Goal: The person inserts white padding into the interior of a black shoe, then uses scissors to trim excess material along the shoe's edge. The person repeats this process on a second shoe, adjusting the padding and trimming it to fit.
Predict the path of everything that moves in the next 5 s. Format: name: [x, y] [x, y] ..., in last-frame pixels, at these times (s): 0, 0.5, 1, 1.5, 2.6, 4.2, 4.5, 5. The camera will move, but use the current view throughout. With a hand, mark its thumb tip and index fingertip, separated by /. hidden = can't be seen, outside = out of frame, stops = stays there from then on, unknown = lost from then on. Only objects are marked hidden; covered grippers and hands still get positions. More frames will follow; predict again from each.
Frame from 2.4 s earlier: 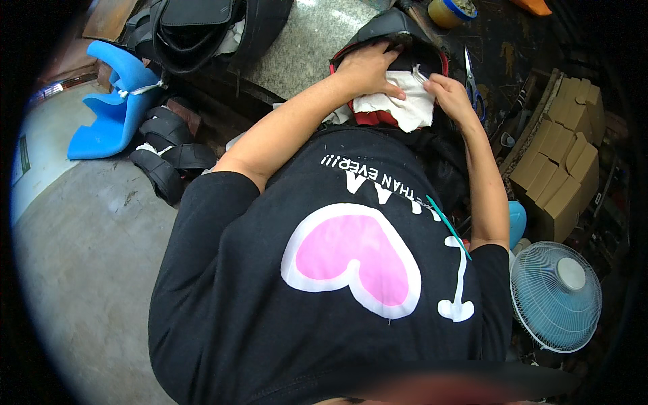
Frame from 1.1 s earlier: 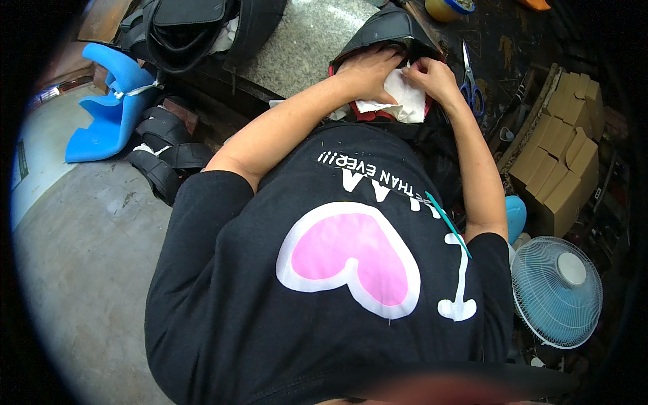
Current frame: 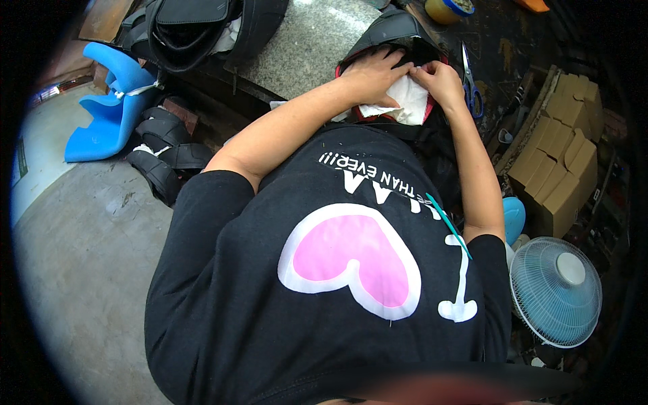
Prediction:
black shoe upper with red lining: [393, 57] [393, 59] [388, 58] [381, 57] [380, 53] [382, 61] stops
white padding cloth: [403, 99] [401, 99] [397, 97] [390, 93] [402, 85] [391, 96] stops
left hand: [394, 102]/[414, 64] [393, 107]/[413, 63] [390, 103]/[405, 64] [347, 66]/[356, 57] [361, 66]/[364, 42] [362, 74]/[352, 67] [360, 72]/[356, 68] [351, 61]/[346, 64]
right hand: [414, 72]/[424, 74] [418, 72]/[422, 79] [484, 69]/[485, 81] [430, 74]/[436, 77] [392, 69]/[388, 71] [382, 87]/[369, 77] stops

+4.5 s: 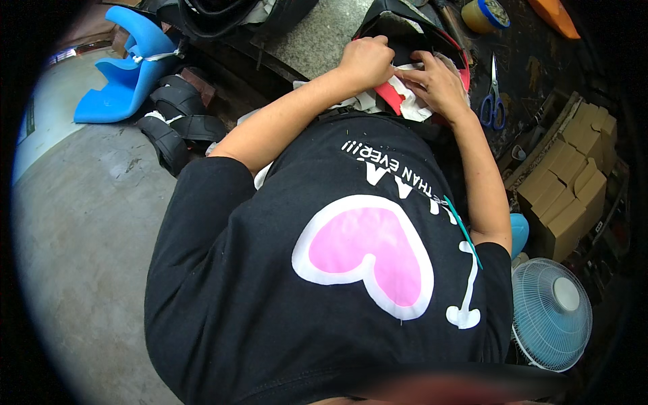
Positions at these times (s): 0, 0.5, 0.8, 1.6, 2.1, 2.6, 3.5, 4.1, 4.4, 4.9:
black shoe upper with red lining: [413, 59] [409, 57] [409, 56] [402, 52] [405, 42] [378, 19] [380, 22] [385, 25] stops
white padding cloth: [417, 95] [412, 94] [414, 95] [412, 89] [420, 82] [400, 55] [399, 65] [407, 66] stops
left hand: [389, 64]/[385, 60] [381, 52]/[375, 55] [392, 60]/[376, 55] [384, 67]/[385, 58] [398, 65]/[405, 57] [386, 54]/[399, 6] [403, 65]/[399, 7] [402, 68]/[406, 25] [401, 68]/[413, 41] [399, 67]/[412, 30]
right hand: [409, 83]/[398, 71] [410, 84]/[400, 72] [410, 83]/[401, 74] [427, 70]/[426, 56] [441, 43]/[456, 31] [419, 15]/outside [421, 68]/[415, 59] [416, 27]/[425, 30] [409, 24]/[419, 28] [417, 21]/[419, 27]

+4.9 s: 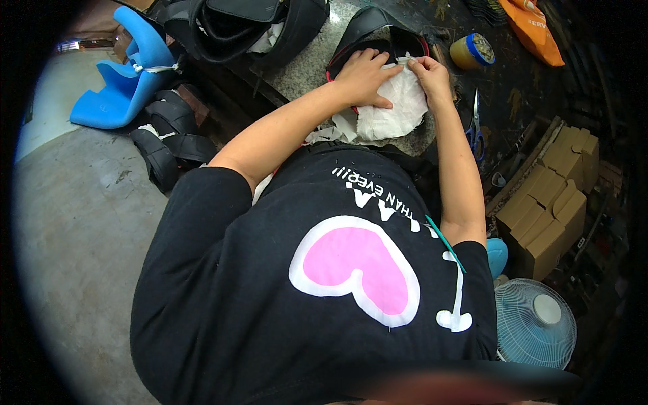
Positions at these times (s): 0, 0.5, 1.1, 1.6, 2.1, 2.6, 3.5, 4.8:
black shoe upper with red lining: [379, 61] [381, 60] [381, 61] [381, 61] [379, 60] [379, 61] [382, 61] [395, 61]
blue-handled scissors: [475, 129] [475, 129] [475, 129] [475, 129] [475, 129] [475, 129] [475, 126] [422, 104]
left hand: [387, 102]/[402, 67] [386, 103]/[404, 75] [388, 70]/[407, 56] [408, 74]/[405, 61] [399, 56]/[398, 50] [397, 60]/[399, 53] [397, 59]/[415, 59] [416, 61]/[418, 59]
right hand: [408, 58]/[408, 63] [409, 52]/[410, 59] [405, 80]/[406, 75] [417, 69]/[420, 66] [410, 69]/[420, 66] [402, 65]/[416, 61] [469, 145]/[482, 144] [414, 108]/[434, 127]

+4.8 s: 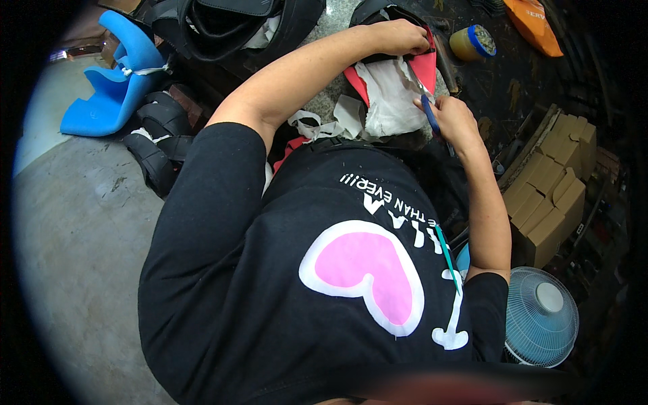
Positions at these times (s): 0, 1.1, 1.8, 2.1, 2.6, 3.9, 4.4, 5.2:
white padding cloth: [392, 97] [394, 96] [409, 103] [410, 104] [406, 100] [405, 101] [402, 104] [396, 101]
blue-handled scissors: [424, 97] hidden [480, 118] stops
left hand: [415, 52]/[417, 50] [369, 53]/[372, 46] [391, 79]/[409, 70] [389, 74]/[410, 65] [406, 54]/[407, 47] [417, 63]/[402, 49] [416, 64]/[404, 50] [414, 47]/[405, 44]
right hand: [415, 101]/[435, 119] [408, 52]/[399, 41] [415, 36]/[415, 35] [416, 71]/[422, 61] [417, 64]/[423, 63] [426, 88]/[434, 99] [430, 81]/[430, 70] [415, 63]/[425, 61]

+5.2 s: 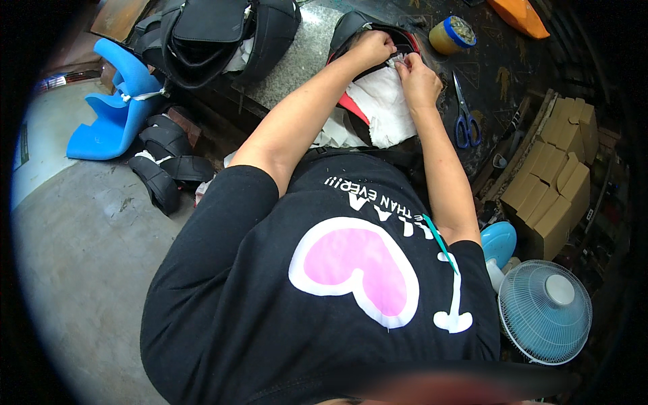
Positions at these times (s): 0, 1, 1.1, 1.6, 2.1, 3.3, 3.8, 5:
left hand: [396, 49]/[388, 47] [399, 63]/[392, 48] [400, 63]/[391, 48] [401, 63]/[393, 49] [399, 60]/[394, 48] [396, 66]/[397, 58] [390, 54]/[387, 50] [399, 71]/[397, 54]
right hand: [399, 64]/[408, 61] [400, 64]/[407, 67] [400, 62]/[406, 65] [408, 61]/[416, 62] [406, 77]/[405, 63] [408, 78]/[408, 64] [407, 69]/[419, 57] [412, 85]/[423, 89]

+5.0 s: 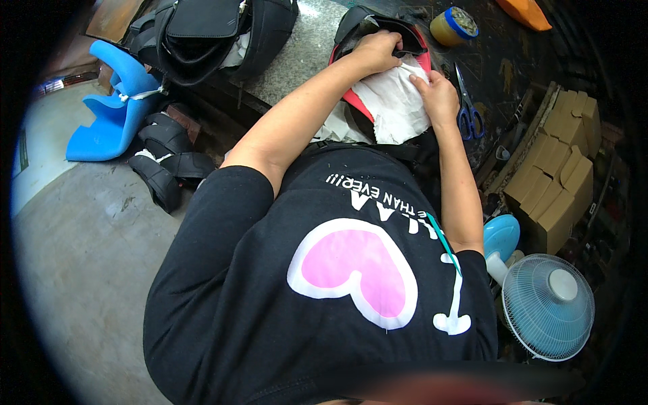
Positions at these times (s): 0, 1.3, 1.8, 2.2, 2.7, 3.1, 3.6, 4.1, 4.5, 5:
black shoe upper with red lining: [382, 61] [386, 63] [384, 65] [382, 66] [382, 64] [381, 64] [389, 68] [388, 66] [387, 65] [372, 72]
white padding cloth: [395, 102] [394, 107] [397, 107] [399, 108] [398, 109] [401, 110] [404, 113] [400, 112] [400, 109] [406, 96]
left hand: [399, 62]/[397, 45] [400, 74]/[400, 50] [401, 78]/[402, 52] [379, 102]/[396, 88] [389, 98]/[398, 73] [388, 98]/[400, 70] [392, 98]/[406, 70] [401, 87]/[407, 64] [404, 62]/[407, 57] [367, 45]/[375, 39]
right hand: [413, 77]/[424, 81] [407, 64]/[416, 65] [412, 64]/[421, 65] [412, 64]/[422, 65] [413, 65]/[402, 50] [411, 67]/[410, 61] [421, 83]/[420, 77] [413, 81]/[429, 71] [420, 86]/[425, 60] [406, 63]/[404, 34]

